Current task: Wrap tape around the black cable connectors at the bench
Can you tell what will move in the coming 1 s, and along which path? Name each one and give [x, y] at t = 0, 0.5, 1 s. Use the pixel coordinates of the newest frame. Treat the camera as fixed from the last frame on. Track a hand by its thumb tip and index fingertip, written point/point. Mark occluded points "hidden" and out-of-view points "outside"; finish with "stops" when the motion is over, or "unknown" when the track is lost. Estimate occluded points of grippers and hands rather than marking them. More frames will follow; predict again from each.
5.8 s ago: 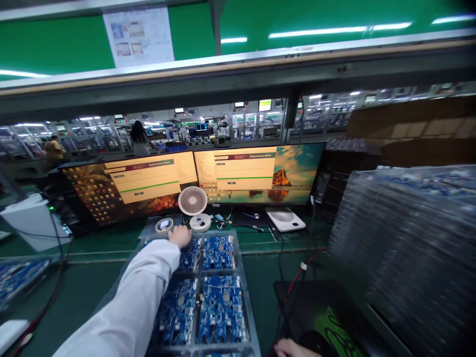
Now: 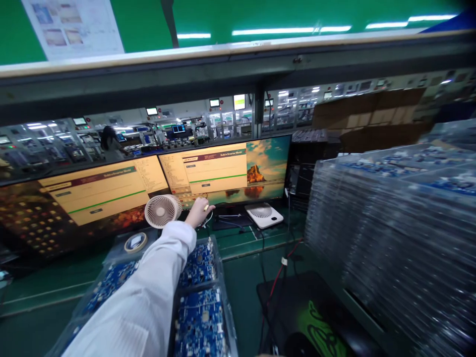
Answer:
long black cable: [216, 206] [223, 199] [95, 246]
left hand: [214, 203]/[213, 198] [215, 194]/[213, 192] [11, 234]/outside

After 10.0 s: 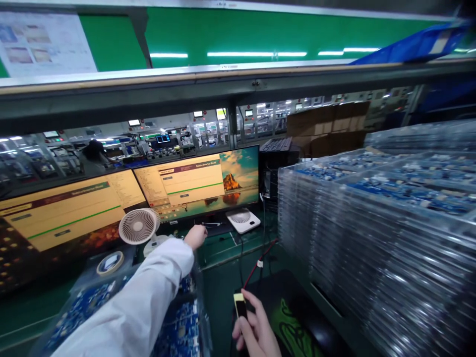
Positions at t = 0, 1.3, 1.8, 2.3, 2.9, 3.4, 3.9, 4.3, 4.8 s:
short blue-black connector cable: hidden hidden [222, 226] [210, 274] hidden hidden outside outside outside
black tape strip on yellow backing: [240, 305] hidden hidden hidden outside outside outside [104, 353] outside
left hand: [212, 234]/[212, 230] [216, 229]/[215, 224] [223, 231]/[223, 225] [201, 262]/[211, 257] unknown

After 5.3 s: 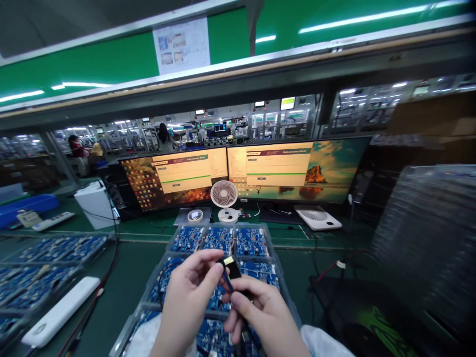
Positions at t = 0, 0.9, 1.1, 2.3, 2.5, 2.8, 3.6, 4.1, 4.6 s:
short blue-black connector cable: [231, 291] [233, 292] [233, 292] [231, 292] [231, 293] [231, 293] [236, 301] [237, 303] [240, 303]
black tape strip on yellow backing: [232, 269] [233, 268] [232, 269] [234, 269] [235, 268] [235, 268] [236, 267] [239, 265] [243, 268]
left hand: [223, 263]/[223, 254] [223, 265]/[224, 256] [222, 268]/[222, 262] [220, 261]/[219, 265] [218, 261]/[217, 266] [218, 263]/[217, 264] [224, 267]/[224, 263] [228, 269]/[231, 268] [229, 271]/[233, 266]
right hand: [228, 289]/[221, 292] [231, 292]/[223, 294] [230, 293]/[223, 295] [229, 290]/[219, 293] [229, 289]/[219, 291] [228, 288]/[218, 287] [226, 286]/[219, 282] [232, 282]/[224, 280] [237, 280]/[228, 287]

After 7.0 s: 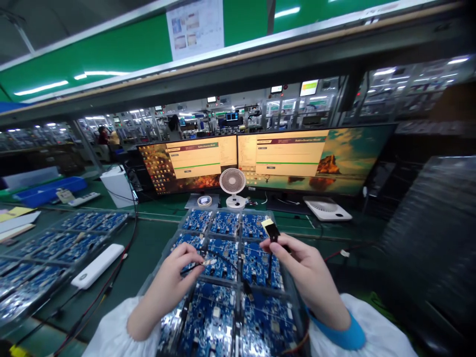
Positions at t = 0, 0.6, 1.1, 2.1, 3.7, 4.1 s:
long black cable: [195, 260] [203, 266] [215, 260] [172, 233] [174, 227] [174, 227]
short blue-black connector cable: [283, 263] [240, 277] [248, 276] hidden hidden hidden
black tape strip on yellow backing: [270, 229] [242, 245] [257, 237] hidden hidden hidden
left hand: [202, 262]/[205, 265] [219, 268]/[227, 263] [209, 263]/[214, 265] [160, 228]/[166, 228] [201, 226]/[197, 219] [306, 327]/[313, 316]
right hand: [267, 242]/[262, 249] [241, 260]/[232, 263] [256, 254]/[249, 257] unknown

